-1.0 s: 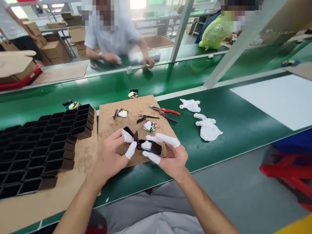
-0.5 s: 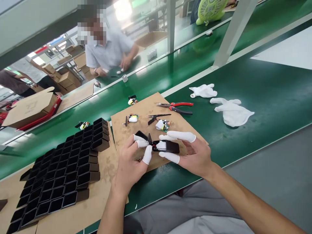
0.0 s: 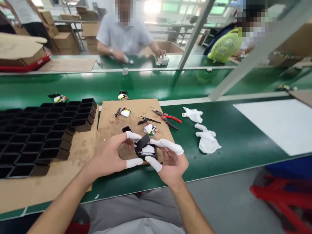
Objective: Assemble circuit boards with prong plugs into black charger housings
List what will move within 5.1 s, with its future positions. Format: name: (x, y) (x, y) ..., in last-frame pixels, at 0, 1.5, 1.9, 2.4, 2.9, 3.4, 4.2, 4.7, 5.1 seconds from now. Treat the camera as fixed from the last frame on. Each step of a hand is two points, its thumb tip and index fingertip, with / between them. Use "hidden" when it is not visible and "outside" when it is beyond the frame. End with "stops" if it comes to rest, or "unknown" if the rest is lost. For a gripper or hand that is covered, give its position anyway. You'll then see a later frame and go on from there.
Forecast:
black charger housing with board and plug cap: (146, 149) (144, 151) (136, 152) (124, 139) (122, 134) (128, 134) (129, 131) stops
red and black pliers: (165, 117) (163, 119) (167, 125) (167, 131) (168, 130) stops
black tweezers: (152, 120) (152, 120) (152, 120) (152, 120) (146, 119) (158, 120) (157, 127) (154, 126) (154, 126)
left hand: (141, 159)/(142, 142) (142, 159)/(139, 150) (138, 153)/(134, 145) (125, 139)/(125, 133) (120, 128)/(120, 124) (127, 134)/(123, 127) stops
right hand: (145, 155)/(159, 141) (165, 126)/(172, 126) (172, 128)/(175, 133) (170, 138)/(169, 135) (153, 121)/(152, 123) (162, 110)/(161, 111) (153, 127)/(149, 125) (151, 126)/(145, 126) (151, 126)/(146, 126)

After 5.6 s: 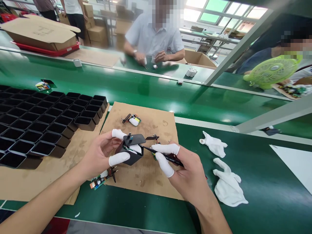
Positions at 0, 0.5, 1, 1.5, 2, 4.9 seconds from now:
black charger housing with board and plug cap: (132, 152) (137, 158) (132, 162) hidden (87, 167) (105, 70)
black tweezers: (163, 155) (165, 159) (166, 160) (162, 162) (177, 138) (172, 144)
left hand: (131, 155)/(128, 144) (131, 161)/(129, 146) (132, 160)/(129, 146) (133, 161)/(130, 145) (120, 133)/(127, 134) (127, 88)/(120, 82)
right hand: (159, 153)/(152, 151) (155, 155)/(150, 154) (158, 155)/(152, 154) (154, 154)/(149, 154) (175, 138)/(169, 135) (165, 149)/(155, 146)

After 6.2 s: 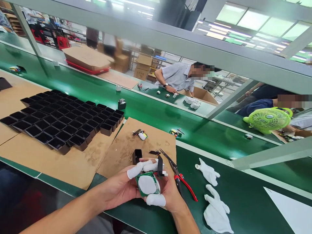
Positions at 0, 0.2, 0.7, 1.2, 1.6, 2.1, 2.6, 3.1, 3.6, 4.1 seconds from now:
black charger housing: (137, 157) (137, 157) (138, 164) (150, 154) (148, 152) (147, 151) (146, 154) stops
green circuit board with prong plug: (148, 185) (169, 167) (181, 157) (174, 159) (161, 163) (163, 163) (153, 163) (151, 162) (150, 162) (148, 160)
left hand: (143, 161)/(155, 169) (146, 159)/(143, 160) (137, 175)/(137, 159) (149, 165)/(150, 150) (147, 167)/(150, 150) (148, 172)/(150, 150) (145, 171)/(153, 152) (146, 172)/(152, 153) stops
right hand: (145, 205)/(142, 168) (167, 180)/(166, 156) (180, 154)/(180, 149) (171, 164)/(176, 150) (158, 184)/(163, 158) (162, 175)/(163, 156) (143, 184)/(155, 154) (140, 178)/(154, 156) (140, 175)/(152, 155) (141, 173)/(151, 154)

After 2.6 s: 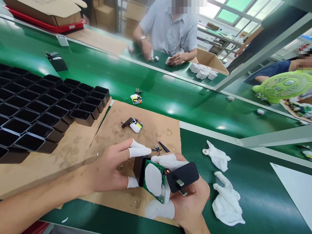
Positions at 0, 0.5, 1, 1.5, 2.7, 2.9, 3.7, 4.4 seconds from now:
black charger housing: (140, 170) (137, 170) (137, 170) (139, 168) hidden outside outside hidden
green circuit board with prong plug: (155, 180) (151, 176) (148, 175) (145, 170) hidden hidden (127, 207) outside
left hand: (143, 177)/(153, 154) (144, 179)/(152, 154) (145, 181)/(153, 154) (147, 182)/(153, 155) (147, 205)/(135, 156) (129, 231)/(123, 181) (108, 224)/(102, 180) outside/(114, 191)
right hand: (137, 223)/(158, 162) (132, 203)/(155, 164) (133, 195)/(152, 161) (135, 192)/(150, 159) (140, 201)/(171, 166) (154, 230)/(156, 176) (107, 230)/(132, 208) outside/(115, 201)

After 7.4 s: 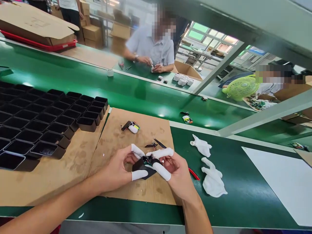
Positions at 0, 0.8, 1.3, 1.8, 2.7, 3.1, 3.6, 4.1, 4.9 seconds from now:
black charger housing: (143, 169) (138, 164) (135, 165) (134, 165) (133, 171) (134, 172) (130, 177) stops
left hand: (150, 174)/(144, 160) (145, 172)/(135, 161) (140, 173)/(134, 162) (140, 177)/(132, 163) (117, 177)/(113, 158) (111, 178)/(107, 167) (120, 180)/(122, 165) (129, 180)/(136, 169) (130, 182)/(133, 170)
right hand: (153, 162)/(152, 157) (140, 169)/(136, 162) (142, 172)/(132, 166) (140, 173)/(131, 169) (143, 179)/(133, 170) (140, 180)/(134, 172) (135, 182)/(132, 175) (135, 184)/(131, 178) (134, 185)/(130, 182)

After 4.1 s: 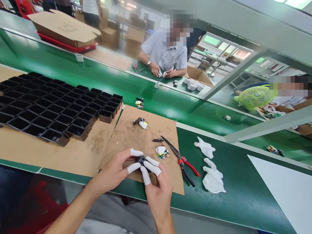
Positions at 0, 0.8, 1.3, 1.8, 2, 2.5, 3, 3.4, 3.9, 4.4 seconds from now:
black charger housing: (141, 162) (141, 163) (138, 174) (135, 187) (134, 190) (139, 175) (137, 174) (137, 172) (142, 170) (144, 167)
left hand: (140, 164)/(145, 157) (140, 165)/(143, 158) (139, 177)/(142, 171) (137, 194)/(141, 181) (137, 197)/(142, 182) (132, 178)/(140, 168) (131, 173)/(139, 172) (133, 172)/(136, 173) (129, 163)/(133, 159) (127, 160)/(130, 156)
right hand: (144, 168)/(142, 161) (144, 168)/(141, 165) (143, 176)/(146, 160) (143, 191)/(144, 179) (144, 194)/(145, 180) (135, 176)/(137, 169) (133, 177)/(140, 175) (139, 180)/(136, 174) (145, 178)/(142, 169) (145, 175)/(144, 164)

